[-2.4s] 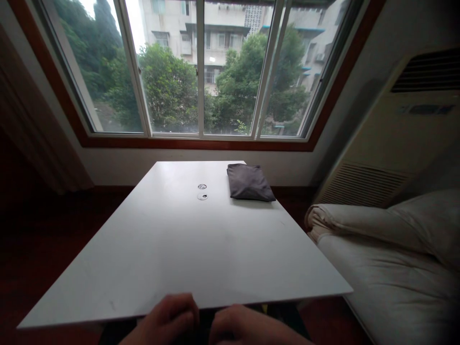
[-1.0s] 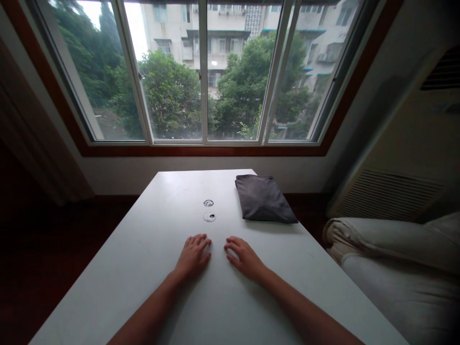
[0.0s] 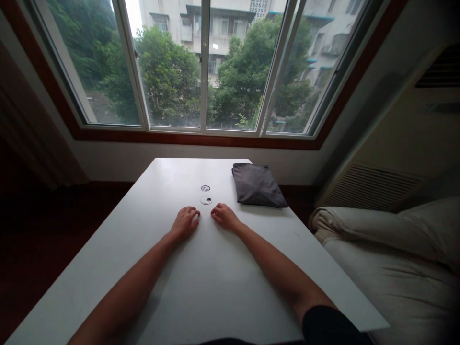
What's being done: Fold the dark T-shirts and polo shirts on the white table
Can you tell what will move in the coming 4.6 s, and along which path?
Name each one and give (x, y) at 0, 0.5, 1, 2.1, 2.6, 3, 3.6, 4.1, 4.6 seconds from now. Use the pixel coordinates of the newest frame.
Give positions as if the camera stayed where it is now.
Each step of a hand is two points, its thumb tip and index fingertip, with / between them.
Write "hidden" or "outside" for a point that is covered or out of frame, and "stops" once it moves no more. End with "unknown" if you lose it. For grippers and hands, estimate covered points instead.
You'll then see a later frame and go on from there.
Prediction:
gray-brown trousers: (257, 185) (257, 185) (259, 184) (206, 227) (198, 237) (150, 218) (140, 207) (133, 210) (133, 210)
black trousers: hidden hidden hidden (259, 186) (259, 186) (259, 186) (260, 184) (260, 186) (221, 223)
right hand: (213, 216)/(211, 215) (216, 213)/(214, 211) (246, 183)/(248, 183) (225, 195)/(232, 197) (217, 202)/(217, 203) (198, 187)/(195, 186) (250, 184)/(250, 185) (248, 187)/(248, 187) (222, 205)/(221, 205)

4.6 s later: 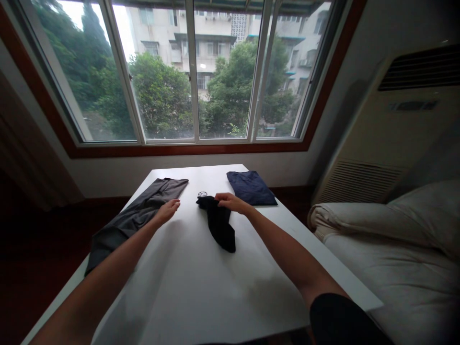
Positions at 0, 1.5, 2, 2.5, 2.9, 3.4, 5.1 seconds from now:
black trousers: (218, 220) (174, 260) (181, 279) (126, 205) (131, 220) (137, 215) (137, 215)
navy blue trousers: (252, 188) (252, 188) (252, 188) (252, 188) (252, 188) (254, 187) (208, 254)
right hand: (219, 206)/(217, 206) (207, 212)/(210, 210) (189, 241)/(187, 235) (181, 167)/(180, 170) (224, 186)/(227, 184) (245, 185)/(244, 185) (215, 206)/(217, 203)

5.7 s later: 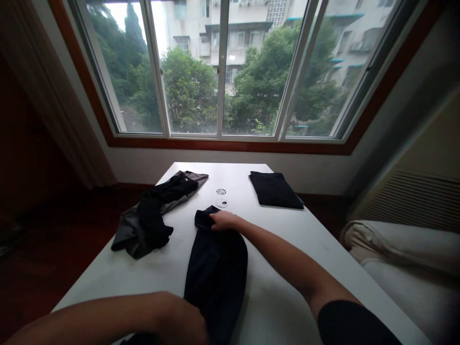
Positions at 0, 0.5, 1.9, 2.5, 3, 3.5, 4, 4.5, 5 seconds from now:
navy blue trousers: (216, 268) (169, 192) (181, 189) (165, 195) stops
black trousers: (275, 189) (275, 189) (264, 187) (241, 228) (239, 236) (223, 266) (229, 265) (169, 191) (181, 187)
left hand: outside (145, 187)/(141, 189) (156, 219)/(153, 221) (214, 237)/(219, 217) (206, 229)/(207, 228) (192, 253)/(197, 248) (177, 317)/(190, 313) (145, 206)/(146, 196) (187, 225)/(182, 226)
right hand: (214, 229)/(212, 222) (217, 164)/(215, 165) (266, 178)/(262, 179) (244, 198)/(252, 191) (244, 202)/(248, 206) (252, 200)/(256, 198) (247, 217)/(245, 218) (239, 166)/(239, 168) (268, 192)/(268, 193)

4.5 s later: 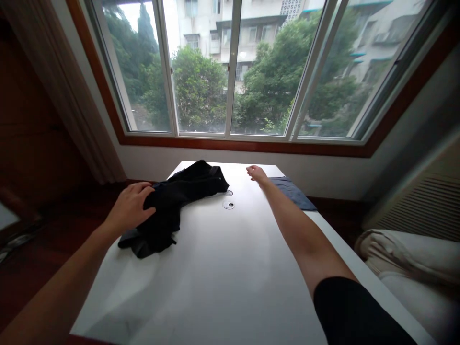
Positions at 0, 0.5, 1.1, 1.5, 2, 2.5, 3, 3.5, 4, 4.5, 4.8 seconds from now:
black trousers: (176, 194) (160, 231) stops
blue-gray drawstring trousers: (293, 194) (285, 191) (280, 199) (246, 247) (250, 269) (172, 212) (180, 190) (174, 195) stops
left hand: (152, 207)/(153, 197) (193, 228)/(188, 229) (213, 240)/(213, 239) (227, 222)/(223, 209) outside/(195, 338) (150, 228)/(161, 225) (175, 207)/(173, 208) (217, 237)/(220, 230) (213, 232)/(217, 225) (221, 229)/(219, 214) (221, 225)/(219, 212)
right hand: (248, 168)/(248, 169) (278, 196)/(277, 197) (275, 197)/(271, 197) (237, 266)/(234, 266) (243, 220)/(248, 210) (230, 180)/(228, 185) (231, 198)/(229, 201) (231, 227)/(229, 225) (232, 223)/(230, 220) (236, 227)/(239, 212) (235, 229)/(238, 213)

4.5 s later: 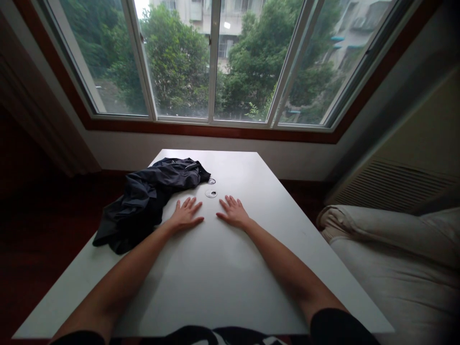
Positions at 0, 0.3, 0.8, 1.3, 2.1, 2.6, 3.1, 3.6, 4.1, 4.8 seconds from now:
blue-gray drawstring trousers: (152, 187) (152, 187) (152, 187) (152, 187) (152, 187) (152, 187) (152, 187) (154, 186) (169, 191) (224, 228)

